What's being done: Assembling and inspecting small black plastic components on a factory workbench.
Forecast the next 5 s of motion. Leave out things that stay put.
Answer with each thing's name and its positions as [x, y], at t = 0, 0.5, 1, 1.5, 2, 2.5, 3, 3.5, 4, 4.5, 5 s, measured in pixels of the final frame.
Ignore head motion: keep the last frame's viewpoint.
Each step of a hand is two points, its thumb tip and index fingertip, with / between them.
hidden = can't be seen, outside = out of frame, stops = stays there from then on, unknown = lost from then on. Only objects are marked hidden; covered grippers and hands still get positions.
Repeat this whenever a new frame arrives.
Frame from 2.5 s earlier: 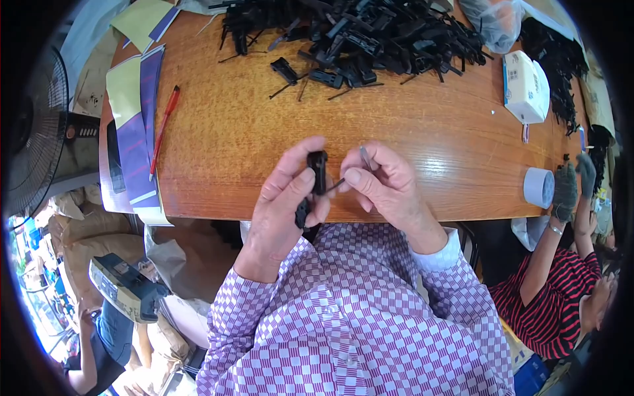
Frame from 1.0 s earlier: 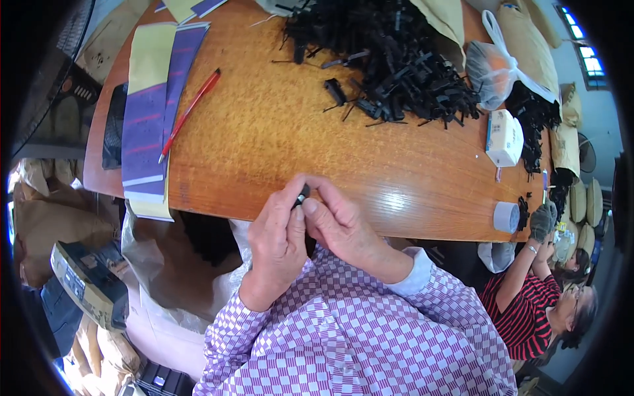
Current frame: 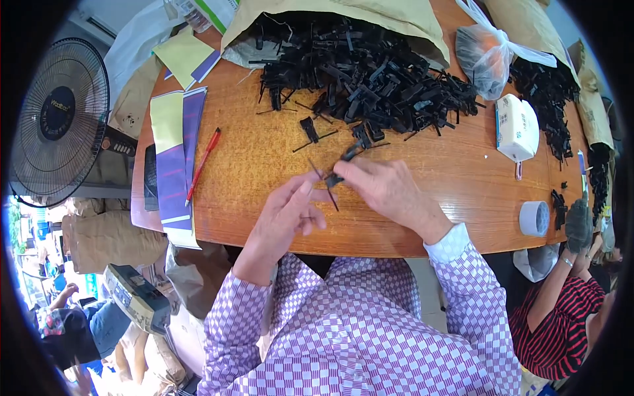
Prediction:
black plastic clip: [335, 178] [323, 211] [296, 212] [294, 199] [312, 196] [345, 215] [309, 219] [317, 237] [326, 256] [313, 251] [301, 246]
black plastic clip: [352, 152] [359, 179] [359, 179] [359, 179] [359, 179] [359, 179] [359, 179] [357, 179] [354, 236] [351, 228] [322, 233]
left hand: [306, 188]/[320, 179] [313, 216]/[322, 200] [302, 224]/[294, 201] [299, 219]/[296, 198] [310, 200]/[308, 176] [348, 228]/[346, 193] [317, 229]/[312, 210] [294, 212]/[298, 219] [338, 227]/[365, 220] [358, 242]/[355, 214] [332, 237]/[326, 216]
right hand: [351, 182]/[343, 166] [334, 219]/[325, 194] [304, 217]/[300, 204] [302, 212]/[298, 193] [347, 210]/[343, 203] [350, 216]/[350, 211] [322, 225]/[322, 225] [351, 198]/[355, 182] [369, 244]/[361, 222] [372, 237]/[368, 219] [331, 237]/[332, 235]

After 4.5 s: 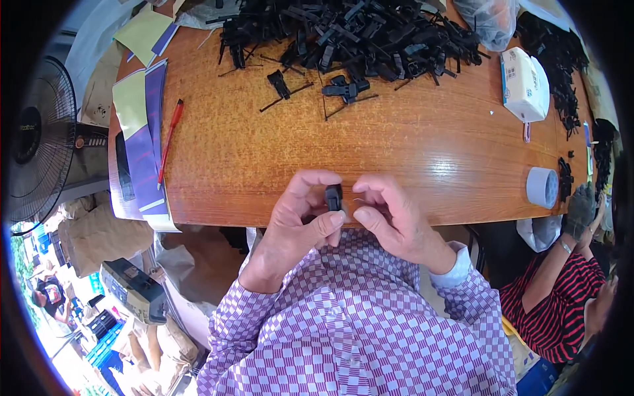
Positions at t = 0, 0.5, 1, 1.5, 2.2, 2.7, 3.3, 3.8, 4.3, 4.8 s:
black plastic clip: [291, 229] [276, 224] [261, 219] [284, 240] [289, 213] [263, 227] hidden hidden hidden hidden
black plastic clip: [334, 198] [301, 205] [267, 196] [303, 204] [311, 183] [278, 199] hidden hidden hidden hidden
black plastic clip: [279, 84] [279, 84] [279, 84] [279, 84] [279, 84] [279, 84] [280, 83] [278, 173] [289, 182] [278, 189]
left hand: [342, 215]/[338, 181] [314, 209]/[302, 186] [278, 199]/[266, 183] [290, 201]/[303, 169] [315, 198]/[312, 166] [282, 206]/[273, 179] [207, 240]/[189, 223] [293, 192]/[277, 146] [314, 190]/[293, 161] [293, 192]/[281, 175]
right hand: [359, 209]/[354, 188] [310, 210]/[313, 207] [300, 197]/[296, 182] [307, 200]/[298, 183] [333, 186]/[318, 164] [283, 199]/[273, 175] [311, 95]/[313, 84] [313, 191]/[304, 181] [315, 187]/[312, 180] [296, 189]/[298, 185]

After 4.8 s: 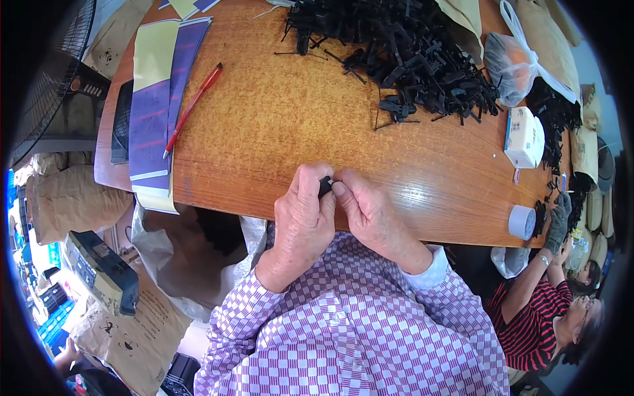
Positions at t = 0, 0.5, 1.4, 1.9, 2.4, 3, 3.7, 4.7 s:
black plastic clip: [325, 185] [310, 171] [342, 184] [313, 189] [252, 217] hidden hidden hidden
black plastic clip: [396, 109] [396, 109] [396, 109] [396, 109] [396, 109] [386, 131] [333, 190] [334, 169]
left hand: [329, 191]/[327, 171] [304, 171]/[309, 144] [340, 198]/[343, 164] [315, 198]/[317, 170] [250, 221]/[247, 199] [301, 164]/[303, 152] [328, 199]/[333, 177] [331, 178]/[333, 150]
right hand: [336, 188]/[334, 185] [350, 188]/[342, 180] [362, 186]/[346, 175] [325, 192]/[312, 171] [328, 192]/[317, 172] [393, 141]/[396, 120] [343, 208]/[338, 177] [347, 179]/[341, 160]

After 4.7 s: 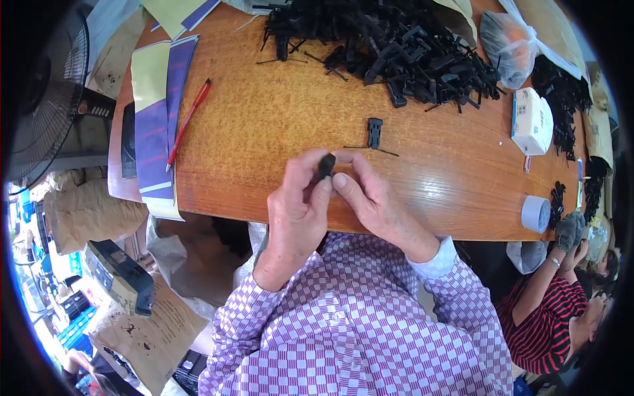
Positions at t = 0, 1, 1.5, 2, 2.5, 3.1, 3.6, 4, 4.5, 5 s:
black plastic clip: [323, 169] [318, 189] [317, 187] [338, 214] [324, 218] [292, 210] [290, 213] hidden hidden hidden
black plastic clip: [374, 133] [374, 133] [374, 133] [375, 133] [340, 169] [309, 178] [292, 164] [342, 182] [309, 193] [258, 208]
left hand: [321, 179]/[320, 151] [329, 202]/[320, 169] [325, 195]/[316, 175] [340, 172]/[350, 175] [334, 174]/[333, 154] [312, 189]/[309, 163] [296, 170]/[290, 146] [335, 186]/[336, 157] [318, 204]/[310, 178] [265, 211]/[258, 199]
right hand: [337, 179]/[333, 160] [330, 194]/[329, 197] [330, 190]/[326, 192] [385, 159]/[390, 150] [358, 193]/[360, 183] [316, 184]/[311, 161] [332, 183]/[329, 167] [348, 179]/[342, 172] [326, 195]/[324, 197] [271, 212]/[271, 203]

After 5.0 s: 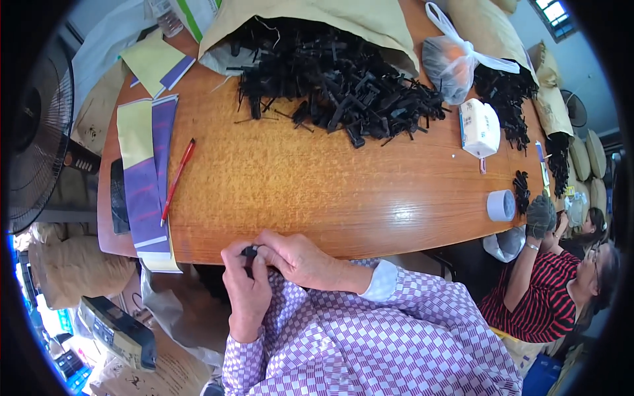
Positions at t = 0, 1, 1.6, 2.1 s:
black plastic clip: [301, 112] [316, 202] [296, 223] [295, 223]
left hand: [254, 256]/[247, 246] [305, 204]/[315, 186] [308, 229]/[293, 212] [296, 229]/[288, 212]
right hand: [261, 256]/[259, 248] [336, 219]/[334, 221] [312, 226]/[310, 221] [300, 224]/[300, 223]

